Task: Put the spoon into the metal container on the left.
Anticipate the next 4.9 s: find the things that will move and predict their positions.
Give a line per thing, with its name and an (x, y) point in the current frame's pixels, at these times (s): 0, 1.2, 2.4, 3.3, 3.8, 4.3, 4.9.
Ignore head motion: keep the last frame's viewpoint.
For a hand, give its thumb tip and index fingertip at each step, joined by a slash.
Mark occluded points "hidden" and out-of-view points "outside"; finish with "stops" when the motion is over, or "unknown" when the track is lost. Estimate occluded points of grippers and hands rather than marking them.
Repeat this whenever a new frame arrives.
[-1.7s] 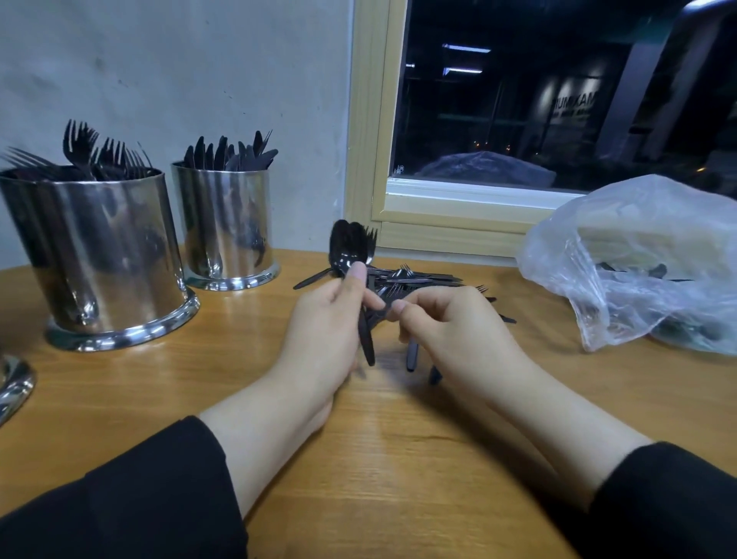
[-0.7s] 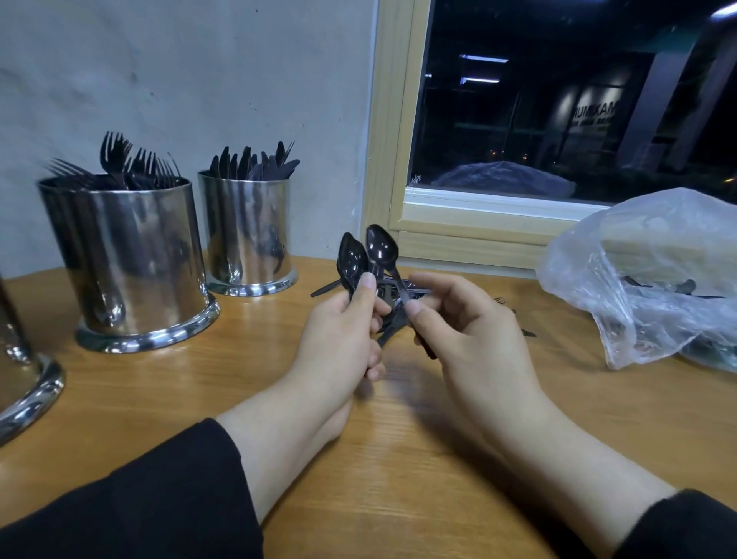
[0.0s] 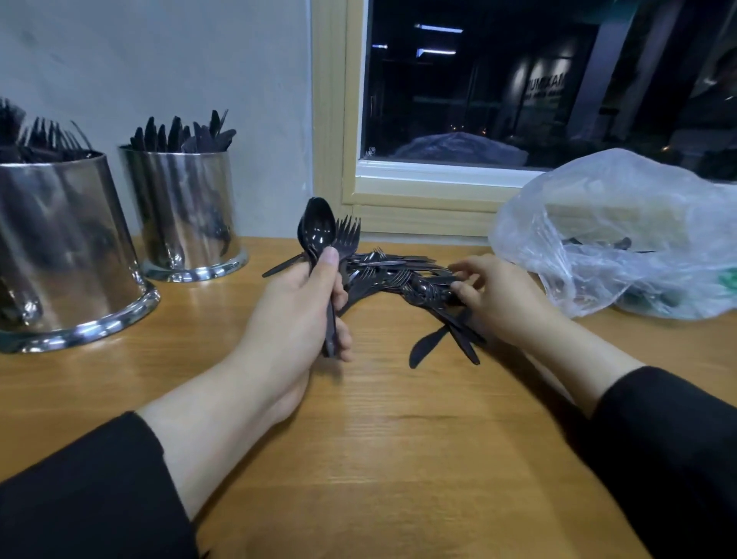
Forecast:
bunch of black plastic spoons: (320, 251) (349, 259) (313, 236) (314, 235) (314, 243) (327, 244) (332, 251)
bunch of black plastic forks: (346, 244) (370, 258) (343, 242) (344, 233) (343, 246) (352, 245) (362, 255)
black plastic spoon: (447, 288) (383, 293) hidden hidden hidden hidden hidden
black plastic fork: (456, 332) (456, 332) (413, 313) (387, 290) (381, 402) stops
black plastic fork: (461, 323) (461, 323) (422, 307) (391, 252) (404, 259) (387, 287) (363, 263)
left hand: (332, 246)/(339, 288) (365, 270)/(367, 309) (339, 245)/(341, 286) (341, 243)/(338, 288) (344, 249)/(341, 291) (355, 257)/(357, 296) (363, 258)/(356, 295)
right hand: (451, 284)/(449, 271) (401, 259)/(401, 241) (423, 317)/(428, 325) (387, 253)/(379, 279) (400, 254)/(381, 280) (383, 267)/(364, 276) (379, 279)/(396, 304)

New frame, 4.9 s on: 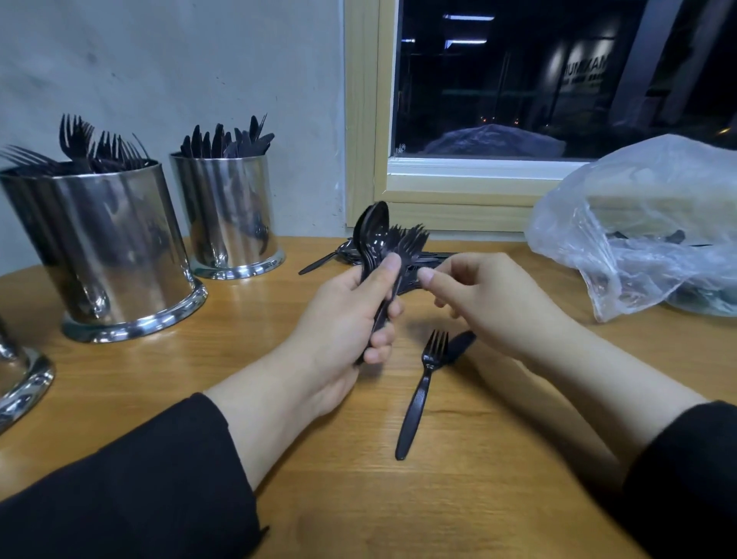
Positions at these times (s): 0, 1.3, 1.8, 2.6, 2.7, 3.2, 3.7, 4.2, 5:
bunch of black plastic spoons: (370, 248) (394, 268) (347, 263) outside outside outside outside outside hidden
bunch of black plastic forks: (401, 251) (436, 274) (401, 277) (81, 57) (86, 87) (103, 142) stops
left hand: (401, 255)/(394, 291) (428, 315)/(406, 309) (388, 325)/(360, 307) (21, 177)/(26, 236) (36, 187)/(38, 245) (9, 191)/(23, 249) unknown
right hand: (415, 275)/(432, 300) (434, 252)/(414, 266) (405, 252)/(383, 249) outside/(83, 0) (77, 24)/(85, 35) outside outside outside (469, 299)/(463, 298)

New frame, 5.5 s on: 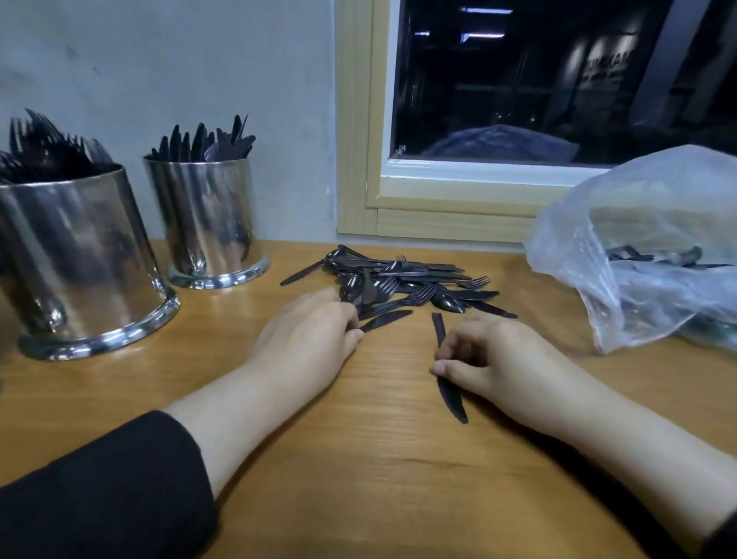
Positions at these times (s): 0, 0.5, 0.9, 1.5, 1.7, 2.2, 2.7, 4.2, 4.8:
bunch of black plastic knives: (383, 320) (388, 343) (390, 344) (437, 313) (417, 303) (392, 292) (389, 287) (345, 234) (395, 277)
black plastic knife: (444, 367) (457, 359) (453, 366) (425, 365) (428, 328) hidden hidden hidden hidden
black plastic knife: (486, 308) (486, 308) (486, 308) (486, 308) (480, 308) (466, 307) (467, 323) (463, 306) (400, 325)
left hand: (364, 325)/(356, 327) (365, 337)/(357, 346) (368, 337)/(358, 346) (402, 323)/(394, 337) (393, 317)/(386, 339) (380, 301)/(368, 323) (374, 296)/(361, 320) (335, 253)/(330, 286) (377, 292)/(362, 312)
right hand: (429, 369)/(443, 368) (456, 381)/(478, 372) (463, 383)/(477, 383) (433, 375)/(452, 374) (451, 319)/(463, 314) (477, 314)/(474, 315) (476, 334)/(484, 333) (478, 303)/(487, 298) (406, 321)/(414, 308)

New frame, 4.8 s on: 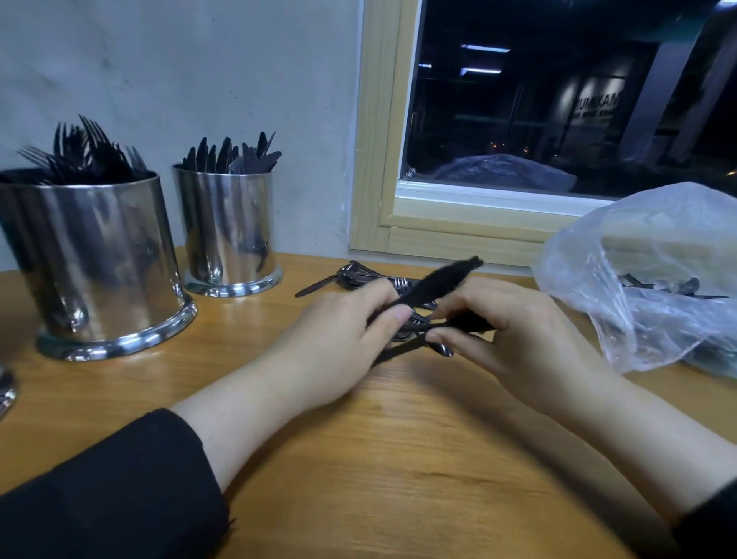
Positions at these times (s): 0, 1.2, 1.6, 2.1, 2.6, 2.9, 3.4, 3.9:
bunch of black plastic knives: (421, 293) (307, 232) (368, 255) (345, 270) (299, 254) (309, 256) (243, 225) (267, 231)
black plastic spoon: hidden hidden hidden hidden (387, 275) (333, 280) (277, 273) (295, 239)
black plastic spoon: hidden hidden hidden hidden hidden hidden (316, 329) (313, 307)
left hand: (403, 306)/(388, 325) (315, 249)/(324, 286) (373, 279)/(370, 306) (375, 288)/(378, 314) (333, 270)/(349, 301) (342, 273)/(351, 291) (266, 241)/(283, 259) (283, 252)/(290, 274)
right hand: (431, 335)/(439, 323) (406, 251)/(401, 252) (412, 243)/(404, 263) (410, 306)/(412, 305) (434, 284)/(425, 285) (383, 298)/(381, 300) (340, 289)/(349, 280) (353, 259)/(345, 263)

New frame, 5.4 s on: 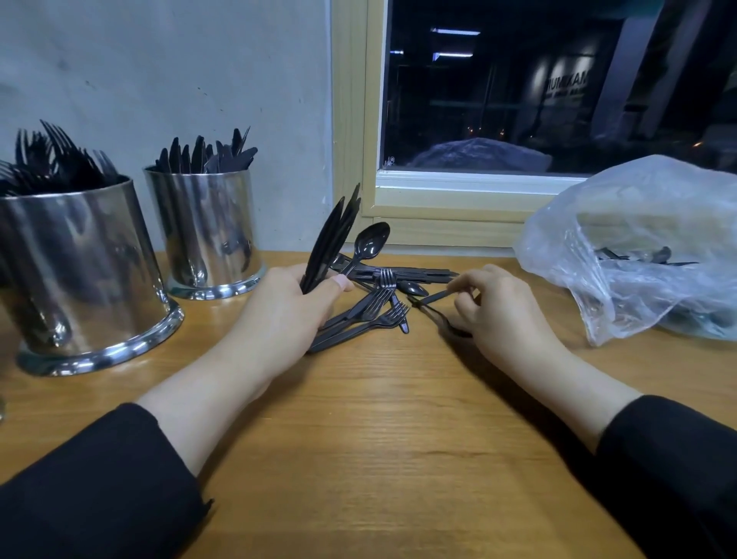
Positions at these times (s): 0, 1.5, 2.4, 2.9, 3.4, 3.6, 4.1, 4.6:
bunch of black plastic knives: (325, 251) (363, 276) (280, 238) (286, 251) (313, 261) (321, 265) (284, 244) (282, 241)
black plastic spoon: (362, 254) (409, 291) (311, 240) (321, 256) (343, 266) (356, 271) (306, 238) (304, 234)
black plastic spoon: (443, 294) (424, 303) (311, 240) hidden hidden hidden hidden hidden
small bunch of black plastic forks: (351, 331) (351, 331) (351, 331) (345, 328) (345, 305) (361, 292) (326, 245) (323, 240)
black plastic fork: hidden hidden hidden hidden hidden (342, 322) (326, 331) (327, 307)
left hand: (340, 272)/(352, 288) (376, 311)/(377, 319) (288, 266)/(295, 289) (292, 274)/(305, 275) (316, 287)/(331, 298) (337, 285)/(332, 309) (297, 260)/(307, 283) (293, 256)/(300, 283)
right hand: (462, 293)/(449, 291) (458, 279)/(455, 250) (392, 300)/(400, 284) (394, 299)/(386, 299) (400, 271)/(393, 268) (404, 265)/(398, 260) (360, 309)/(377, 305) (373, 289)/(381, 300)

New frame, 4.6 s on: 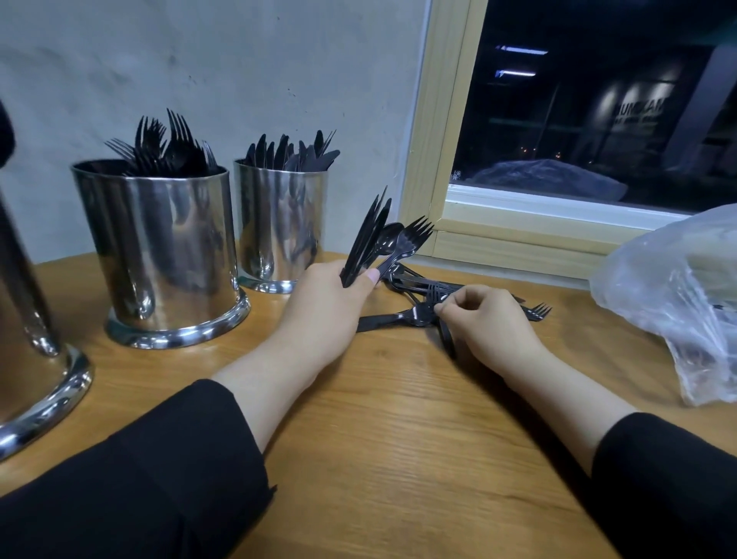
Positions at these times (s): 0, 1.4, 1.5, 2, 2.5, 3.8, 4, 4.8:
bunch of black plastic knives: (363, 247) (373, 256) (382, 261) (398, 267) (375, 261) (368, 258) (373, 258) (405, 264)
black plastic spoon: (386, 242) (399, 253) (409, 259) hidden hidden hidden hidden hidden
small bunch of black plastic forks: (400, 250) (414, 259) (425, 266) (436, 284) (414, 267) (406, 257) (410, 260) (456, 272)
black plastic fork: (397, 319) (420, 315) (417, 308) (424, 312) (447, 424) (447, 424) (447, 424) (461, 390)
left hand: (372, 263)/(374, 291) (378, 271)/(366, 300) (386, 278)/(370, 308) (418, 299)/(413, 322) (392, 294)/(385, 319) (397, 283)/(406, 292) (398, 284)/(405, 292) (421, 294)/(421, 314)
right hand: (441, 306)/(448, 319) (469, 277)/(469, 274) (466, 273)/(468, 270) (466, 258)/(473, 258) (467, 273)/(464, 286) (410, 286)/(409, 321) (410, 284)/(412, 319) (507, 388)/(501, 393)

